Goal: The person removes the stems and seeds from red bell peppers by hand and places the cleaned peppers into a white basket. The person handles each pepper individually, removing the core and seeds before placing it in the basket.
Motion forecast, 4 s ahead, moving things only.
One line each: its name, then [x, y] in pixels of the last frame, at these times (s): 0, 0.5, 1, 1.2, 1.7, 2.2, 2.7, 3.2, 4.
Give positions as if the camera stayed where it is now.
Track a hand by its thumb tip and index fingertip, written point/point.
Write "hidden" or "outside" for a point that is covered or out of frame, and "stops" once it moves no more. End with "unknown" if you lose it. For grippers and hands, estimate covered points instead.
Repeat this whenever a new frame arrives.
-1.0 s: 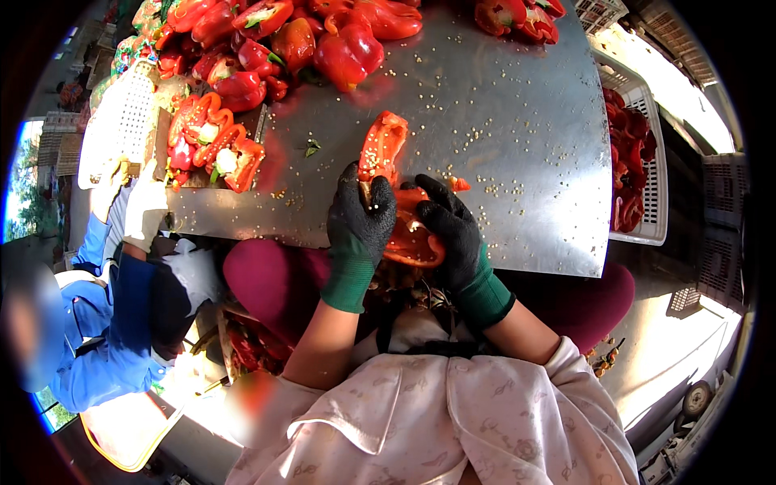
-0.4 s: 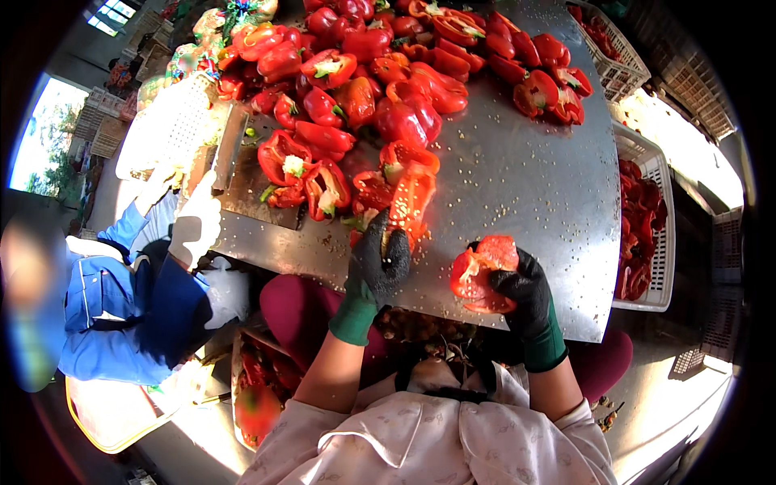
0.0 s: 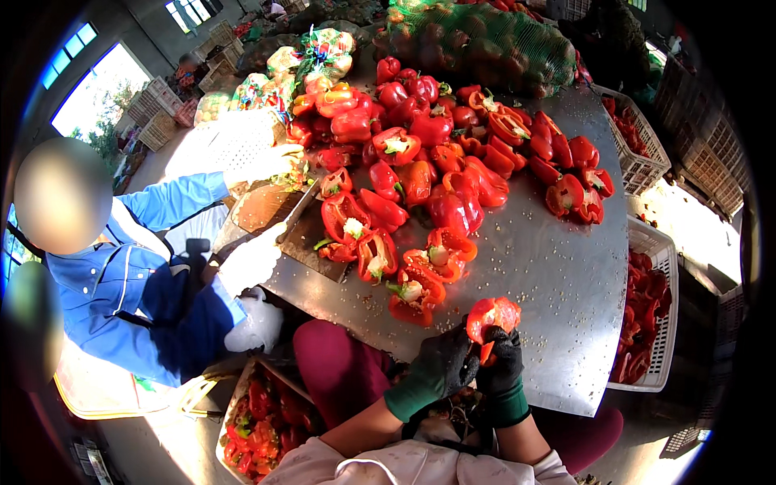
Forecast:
split red bell pepper: [492, 321] [506, 324] [482, 308] [492, 304] [486, 312] [638, 290] hidden hidden hidden
cut-open red bell pepper with green stem: [432, 274] [432, 274] [432, 274] [432, 274] [432, 274] [435, 278] [434, 276] [458, 277] [483, 303]
pale pepper core: [438, 255] [438, 255] [438, 255] [438, 255] [438, 255] hidden hidden hidden [386, 227]
left hand: [474, 357]/[473, 329] [441, 307]/[438, 286] [448, 408]/[469, 388] [434, 388]/[447, 364] [418, 350]/[427, 334] [434, 260]/[438, 230] [436, 247]/[435, 233] [462, 260]/[457, 252] [404, 229]/[407, 222]
right hand: [501, 341]/[491, 316] [500, 339]/[506, 314] [482, 320]/[479, 312] [483, 308]/[476, 296] [481, 318]/[477, 307] [644, 333]/[636, 311] [478, 298]/[493, 269] [459, 292]/[473, 264] [510, 300]/[509, 288]

